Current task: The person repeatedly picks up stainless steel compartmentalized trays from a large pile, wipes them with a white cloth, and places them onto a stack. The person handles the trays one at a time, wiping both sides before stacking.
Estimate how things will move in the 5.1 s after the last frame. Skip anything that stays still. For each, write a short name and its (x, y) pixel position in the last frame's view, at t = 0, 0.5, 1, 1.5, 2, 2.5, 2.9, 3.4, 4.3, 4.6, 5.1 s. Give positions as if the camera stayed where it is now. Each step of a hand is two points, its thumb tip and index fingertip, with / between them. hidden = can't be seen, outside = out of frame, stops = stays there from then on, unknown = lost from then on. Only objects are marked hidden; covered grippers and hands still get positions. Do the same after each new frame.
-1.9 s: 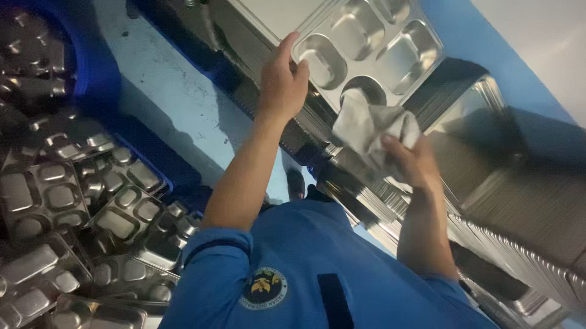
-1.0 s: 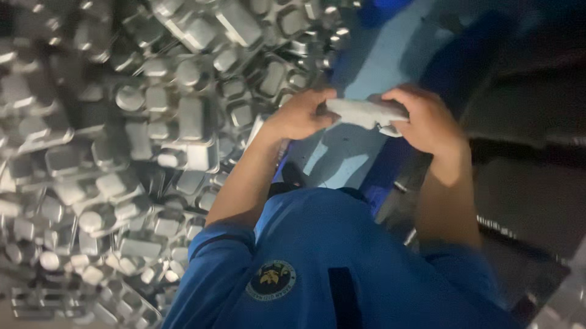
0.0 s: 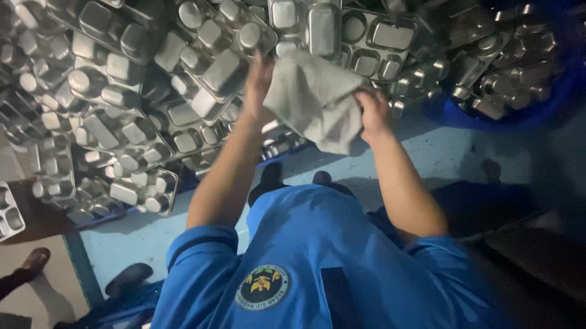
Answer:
white cloth: (316, 99) (343, 116) (316, 118) (317, 122) (313, 115) (310, 107) (299, 106) (278, 106) (349, 23) (409, 40) (442, 127)
steel compartment tray: (223, 50) (223, 50) (223, 50) (223, 50) (223, 50) (223, 50) (223, 50) (223, 41) (311, 62) (386, 81) (450, 49)
left hand: (256, 55)/(296, 58) (302, 103)/(306, 94) (241, 114)/(263, 99) (257, 127)/(249, 113) (270, 121)/(267, 117) (319, 134)/(306, 116) (259, 83)/(230, 53) (249, 78)/(229, 41) (309, 37)/(301, 33) (377, 39)/(368, 61) (380, 3)/(390, 5)
right hand: (357, 92)/(357, 83) (390, 103)/(387, 100) (406, 91)/(403, 89) (384, 105)/(372, 98) (353, 105)/(358, 109) (324, 118)/(316, 121) (305, 109)/(301, 106) (284, 110)/(280, 107) (351, 26)/(348, 24) (407, 48)/(402, 41) (494, 80)/(478, 71)

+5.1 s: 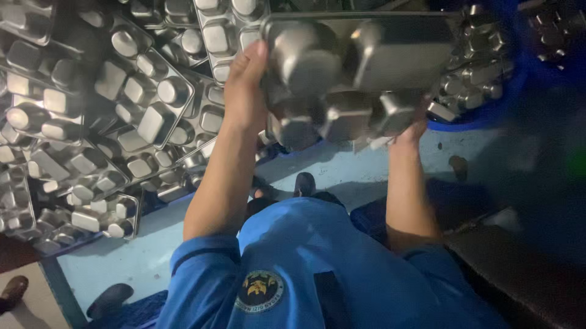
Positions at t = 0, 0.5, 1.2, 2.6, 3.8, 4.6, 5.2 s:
white cloth: (377, 142) (359, 128) (301, 83) (261, 113) (331, 96) (300, 119) (280, 137)
steel compartment tray: (355, 78) (337, 79) (287, 89) (192, 104) (192, 120) (180, 139) (203, 106)
left hand: (257, 50)/(272, 48) (278, 132)/(287, 39) (217, 133)/(246, 96) (154, 173)/(159, 118) (132, 188)/(149, 124) (122, 223)/(142, 163) (251, 194)/(248, 136)
right hand: (416, 97)/(406, 86) (365, 89)/(349, 83) (330, 174)/(301, 112) (245, 148)/(263, 107) (361, 119)/(347, 86) (284, 70)/(285, 49) (270, 131)/(259, 108)

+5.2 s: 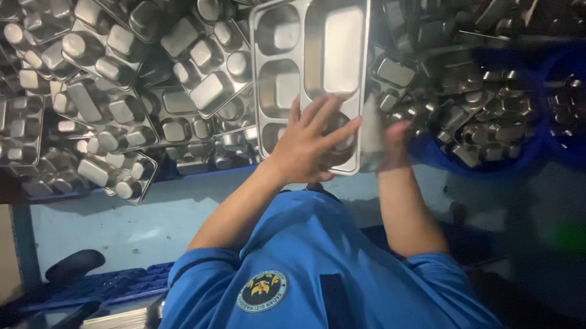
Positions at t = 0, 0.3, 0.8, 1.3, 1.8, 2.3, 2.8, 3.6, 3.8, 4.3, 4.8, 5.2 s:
white cloth: (372, 133) (382, 134) (415, 60) (335, 89) (334, 105) (354, 149) (279, 153) outside outside outside outside outside
steel compartment tray: (309, 82) (347, 80) (364, 85) (341, 107) (348, 74) (348, 77) (324, 60) outside outside outside outside outside
left hand: (326, 180)/(354, 122) (306, 105)/(279, 66) (315, 115)/(318, 88) (330, 120)/(318, 85) (314, 100)/(305, 76) (316, 113)/(310, 73) (271, 88)/(291, 63) (375, 271)/(397, 300) outside outside outside outside
right hand: (369, 123)/(354, 100) (380, 122)/(384, 104) (364, 86)/(382, 73) (329, 97)/(327, 81) (361, 107)/(355, 83) (344, 146)/(336, 130) (277, 163)/(279, 137) outside outside outside outside outside

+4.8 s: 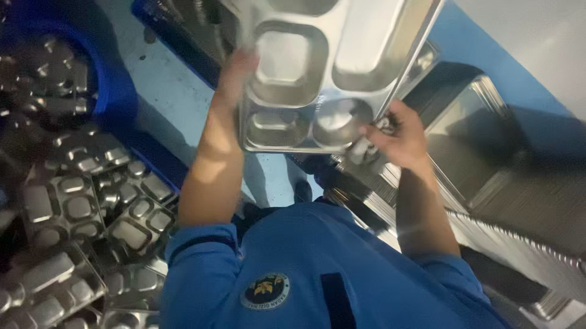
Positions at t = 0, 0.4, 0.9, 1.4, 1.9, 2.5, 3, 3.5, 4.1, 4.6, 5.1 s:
white cloth: (374, 139) (396, 152) (202, 151) (100, 213) (87, 191) (122, 238) (140, 275) (34, 308) (2, 261) (23, 172) (147, 207)
steel compartment tray: (328, 59) (367, 61) (324, 83) hidden hidden hidden hidden hidden hidden hidden hidden
left hand: (262, 55)/(270, 16) (321, 95)/(309, 50) (205, 158)/(199, 139) (107, 220)/(99, 212) (82, 189)/(76, 193) (124, 256)/(121, 272) (121, 303)/outside outside outside outside (8, 324)/outside
right hand: (369, 130)/(370, 101) (393, 128)/(405, 117) (223, 151)/(202, 135) (98, 188)/(87, 191) (86, 181)/(81, 188) (118, 235)/(129, 241) (126, 278)/(136, 283) (38, 310)/(32, 311) (18, 271)/(27, 278) outside (81, 206)/(92, 218)

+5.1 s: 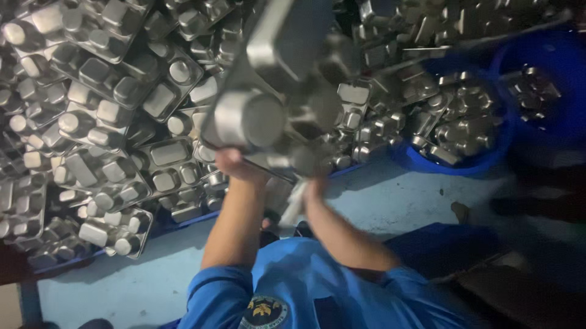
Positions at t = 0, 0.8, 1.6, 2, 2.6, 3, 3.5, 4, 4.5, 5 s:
white cloth: (293, 203) (282, 170) (317, 137) (378, 83) (325, 94) (341, 154) (326, 191) (331, 103) (329, 100) (347, 116)
steel compartment tray: (279, 91) (252, 109) (274, 114) (302, 131) (310, 150) (272, 142) (279, 128) (307, 153) (302, 151) (290, 152)
left hand: (234, 150)/(246, 106) (231, 159)/(249, 128) (238, 172)/(245, 129) (262, 188)/(279, 141) (291, 218)/(300, 158) (201, 200)/(210, 154) (208, 180)/(221, 139) (286, 208)/(302, 145) (280, 207)/(295, 152) (244, 195)/(267, 150)
right hand: (321, 159)/(309, 151) (284, 171)/(276, 147) (311, 138)/(309, 120) (393, 92)/(372, 81) (339, 100)/(327, 101) (351, 117)/(338, 118) (334, 154)/(323, 149) (337, 120)/(352, 87) (319, 120)/(330, 84) (346, 123)/(341, 116)

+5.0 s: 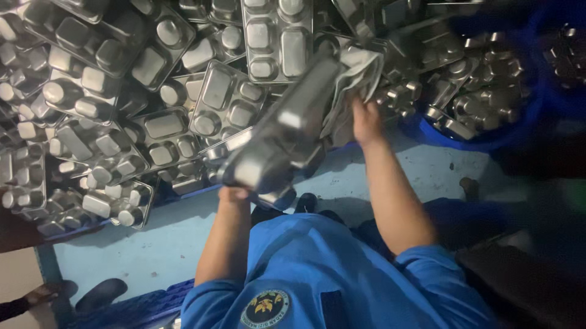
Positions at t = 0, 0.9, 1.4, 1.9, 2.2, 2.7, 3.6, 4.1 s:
white cloth: (355, 87) (347, 138) (369, 119) (276, 85) (247, 113) (245, 162) (341, 117) (358, 262)
steel compartment tray: (286, 133) (287, 109) (267, 115) (272, 126) (266, 111) (254, 78) (223, 63) (348, 180)
left hand: (233, 181)/(261, 129) (312, 199)/(323, 148) (228, 142)/(239, 116) (241, 137)/(250, 101) (229, 119)/(244, 93) (226, 120)/(215, 72) (183, 100)/(201, 76) (283, 163)/(301, 154)
right hand: (354, 95)/(348, 87) (329, 143)/(324, 131) (353, 107)/(357, 96) (256, 98)/(267, 78) (232, 147)/(232, 110) (238, 162)/(236, 148) (345, 129)/(354, 112) (338, 253)/(359, 247)

